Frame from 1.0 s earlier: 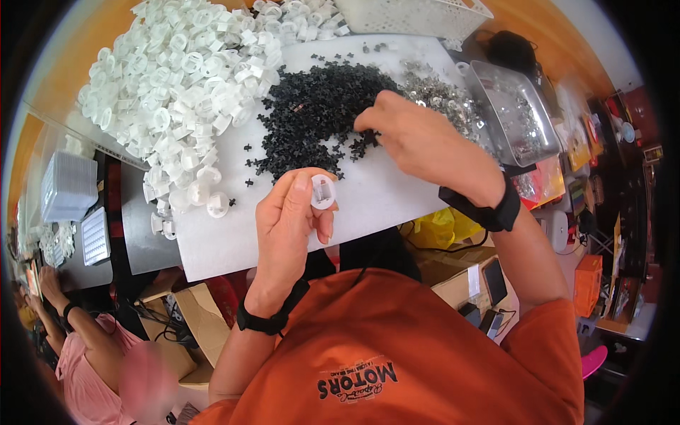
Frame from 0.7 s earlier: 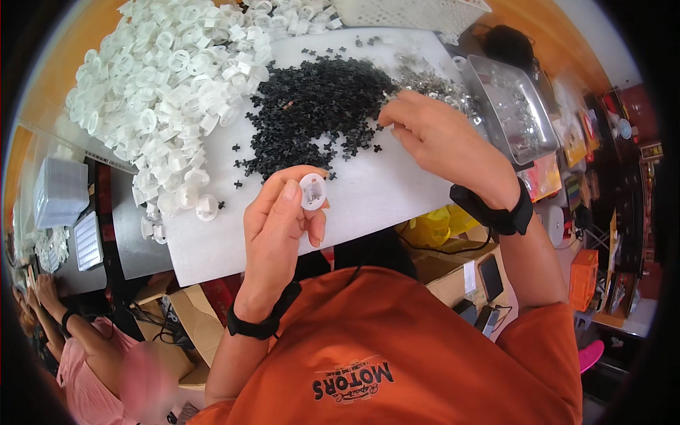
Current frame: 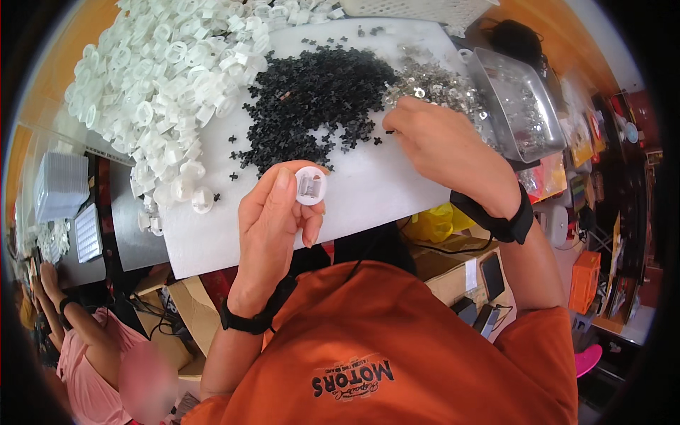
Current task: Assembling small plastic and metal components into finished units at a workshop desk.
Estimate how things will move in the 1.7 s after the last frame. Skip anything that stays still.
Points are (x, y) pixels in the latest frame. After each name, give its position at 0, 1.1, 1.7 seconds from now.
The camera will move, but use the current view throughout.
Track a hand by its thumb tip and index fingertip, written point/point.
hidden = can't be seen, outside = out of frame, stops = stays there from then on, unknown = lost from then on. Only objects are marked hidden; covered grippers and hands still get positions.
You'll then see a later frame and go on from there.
white translucent plastic ring housing: (309, 186) (329, 191) (324, 191)
left hand: (284, 169)/(321, 172) (309, 174)/(336, 186) (304, 174)/(334, 185)
right hand: (405, 132)/(399, 129) (419, 120)/(419, 116) (414, 127)/(414, 127)

